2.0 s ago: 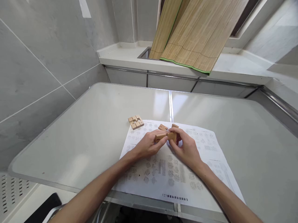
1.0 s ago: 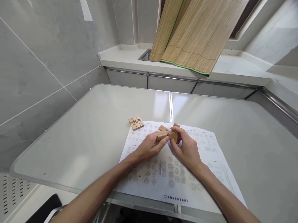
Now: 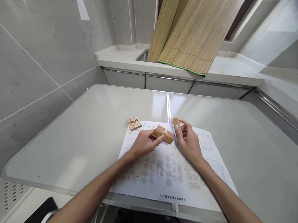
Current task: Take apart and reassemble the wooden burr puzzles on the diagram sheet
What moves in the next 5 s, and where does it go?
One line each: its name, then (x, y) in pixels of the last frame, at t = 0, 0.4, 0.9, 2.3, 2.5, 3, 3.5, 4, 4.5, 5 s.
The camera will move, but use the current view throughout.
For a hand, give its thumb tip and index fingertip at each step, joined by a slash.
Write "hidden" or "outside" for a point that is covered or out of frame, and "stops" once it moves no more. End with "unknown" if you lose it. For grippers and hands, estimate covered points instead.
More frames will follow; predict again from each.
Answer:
dark notched wooden slat marked 3: (162, 136) (156, 141) (155, 140) hidden hidden hidden hidden (121, 149) hidden hidden
dark notched wooden slat: (164, 130) (164, 130) (164, 130) (158, 141) (158, 141) (157, 142) (151, 148) (126, 149) (125, 138) (125, 136)
dark wooden slat with oval slot: (177, 126) (173, 128) (170, 132) (162, 139) (162, 139) (161, 140) (153, 144) (130, 143) (129, 132) (127, 130)
left hand: (164, 136)/(160, 143) (160, 132)/(150, 142) (155, 133)/(150, 136) (167, 151)/(165, 131) (167, 150)/(165, 131) (167, 150)/(165, 132) (159, 156)/(157, 136) (135, 152)/(130, 134) (135, 138)/(126, 124) (135, 134)/(127, 121)
right hand: (177, 129)/(179, 121) (174, 129)/(174, 127) (171, 131)/(171, 132) (168, 136)/(165, 136) (168, 137)/(165, 138) stops

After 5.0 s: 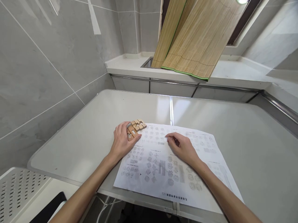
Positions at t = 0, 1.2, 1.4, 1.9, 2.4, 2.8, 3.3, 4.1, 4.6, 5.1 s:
light notched wooden block: (142, 124) (168, 134) (169, 136) (169, 136) (169, 135) (171, 135) (172, 132) (174, 127) stops
light notched wooden block: (139, 125) (164, 135) stops
light wooden block marked 2: (135, 126) (160, 137) (160, 138) (159, 137) (161, 133) (161, 131) (161, 131) (161, 127) (157, 128) (157, 131)
left hand: (140, 134)/(132, 122) (170, 140)/(169, 128) (171, 144)/(171, 130) (166, 148)/(162, 129) (166, 144)/(164, 128) (166, 142)/(163, 125) (166, 142)/(163, 125) (168, 142)/(162, 124) (164, 142)/(157, 128) (163, 148)/(159, 127)
right hand: (170, 139)/(166, 139) (174, 133)/(170, 134) (175, 133)/(172, 133) (171, 135)/(170, 133) (169, 140)/(170, 133) (172, 136)/(171, 136) (178, 128)/(173, 134) (176, 127)/(173, 128) stops

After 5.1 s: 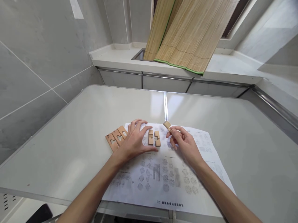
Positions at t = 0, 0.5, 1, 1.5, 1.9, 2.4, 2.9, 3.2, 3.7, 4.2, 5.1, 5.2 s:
light notched wooden block: (169, 128) (168, 128) (170, 130) (162, 140) (160, 141) (159, 143) (160, 143) (158, 137) (146, 125) (144, 125) (148, 127) (149, 128)
light notched wooden block: (157, 139) (158, 138) (157, 139) (158, 140) (159, 141) (161, 146) (162, 148) (159, 142) (147, 128) (146, 128) (149, 130) (150, 131)
light wooden block marked 2: (151, 138) (151, 138) (151, 138) (151, 138) (151, 138) (151, 138) (151, 138) (151, 138) (151, 138) (149, 146) (161, 133) (160, 134)
left hand: (158, 151)/(153, 129) (161, 148)/(160, 129) (165, 150)/(160, 129) (164, 150)/(161, 131) (165, 152)/(163, 132) (167, 157)/(166, 136) (168, 161)/(168, 138) (168, 155)/(164, 133) (157, 134)/(148, 120) (155, 133)/(147, 119) (158, 136)/(151, 122) (159, 138)/(153, 124)
right hand: (172, 129)/(169, 131) (172, 129)/(170, 133) (175, 127)/(169, 130) (166, 137)/(164, 139) (163, 141)/(163, 140) (162, 140)/(167, 146) (163, 137)/(167, 146) (165, 137)/(164, 135) (157, 148)/(155, 140) (154, 153)/(149, 144) (167, 133)/(168, 132) (166, 135)/(166, 133)

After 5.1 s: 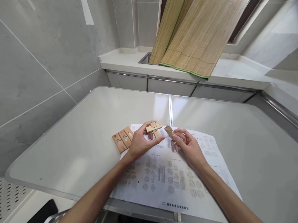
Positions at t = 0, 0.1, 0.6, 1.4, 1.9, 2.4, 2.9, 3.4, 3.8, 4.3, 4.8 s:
dark notched wooden slat marked 3: (119, 143) (119, 143) (119, 143) (119, 143) (119, 143) (119, 143) (119, 143) (119, 143) (119, 143) (123, 145) (125, 144)
light notched wooden block: (154, 128) (155, 129) (159, 135) (162, 136) (166, 138) (164, 138) (165, 143) (177, 127) (198, 127) (210, 132) (212, 133)
light notched wooden block: (155, 131) (156, 132) (162, 138) (165, 140) (166, 143) (165, 142) (168, 143) (177, 129) (196, 126) (208, 131) (210, 131)
light wooden block marked 2: (170, 133) (169, 134) (168, 138) (168, 138) (169, 144) (166, 142) (169, 145) (177, 130) (195, 129) (204, 133) (205, 133)
left hand: (165, 137)/(157, 123) (165, 139)/(159, 125) (171, 150)/(167, 130) (173, 151)/(170, 131) (174, 155)/(171, 134) (174, 153)/(169, 133) (174, 155)/(174, 133) (171, 148)/(165, 125) (163, 143)/(163, 133) (136, 143)/(127, 128) (138, 143)/(129, 127)
right hand: (173, 135)/(173, 134) (172, 136)/(172, 134) (171, 140)/(166, 138) (170, 139)/(163, 136) (168, 142)/(161, 138) (172, 138)/(167, 139) (171, 138)/(177, 150) (180, 128)/(177, 136) (196, 127)/(194, 130) (207, 129)/(204, 133) (208, 128)/(204, 133)

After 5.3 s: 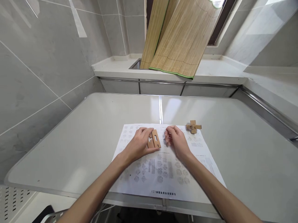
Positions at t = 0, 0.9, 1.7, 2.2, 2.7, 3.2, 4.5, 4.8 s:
dark notched wooden slat marked 3: (124, 141) (138, 138) (138, 133) (150, 133) (149, 134) (149, 133) (150, 131) (151, 130)
dark notched wooden slat: (150, 142) (141, 140) stops
dark wooden slat with oval slot: (156, 139) (154, 140) (157, 137) (158, 128) (155, 129) (155, 129) (148, 135) (149, 134)
left hand: (159, 150)/(156, 130) (140, 147)/(147, 131) (139, 135)/(136, 138) (146, 134)/(148, 141) (146, 136)/(149, 142) (149, 135)/(150, 143) (149, 136)/(149, 143) (149, 135)/(153, 142)
right hand: (166, 127)/(167, 133) (158, 138)/(159, 142) (160, 141)/(163, 144) (160, 135)/(159, 139) (160, 137)/(155, 129) (160, 137)/(157, 125) (154, 143)/(147, 132) (156, 143)/(151, 138)

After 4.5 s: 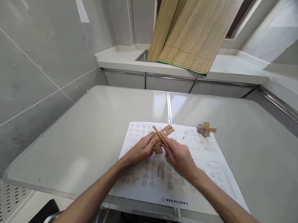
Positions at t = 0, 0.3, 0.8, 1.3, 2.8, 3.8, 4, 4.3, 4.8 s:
dark notched wooden slat marked 3: (164, 132) (165, 132) (157, 123) (151, 118) (161, 128) (169, 132) (167, 131) (161, 131) (161, 137)
dark notched wooden slat: (159, 149) (159, 149) (159, 149) (161, 139) (174, 135) (171, 138) (170, 136) (163, 132) (164, 139)
dark wooden slat with oval slot: (161, 136) (161, 136) (154, 129) (151, 125) (157, 135) (164, 138) (164, 136) (161, 134) (161, 144)
left hand: (161, 137)/(160, 144) (161, 136)/(164, 144) (155, 129)/(159, 136) (155, 128)/(157, 132) (163, 139)/(164, 146) (168, 148)/(165, 158) (167, 145)/(166, 156) (158, 136)/(156, 152) (156, 139)/(144, 155)
right hand: (166, 145)/(158, 132) (168, 145)/(161, 139) (164, 144)/(162, 135) (162, 150)/(158, 142) (168, 142)/(165, 128) (170, 142)/(168, 129) (173, 132)/(167, 128) (169, 131)/(165, 136) (169, 135)/(175, 150)

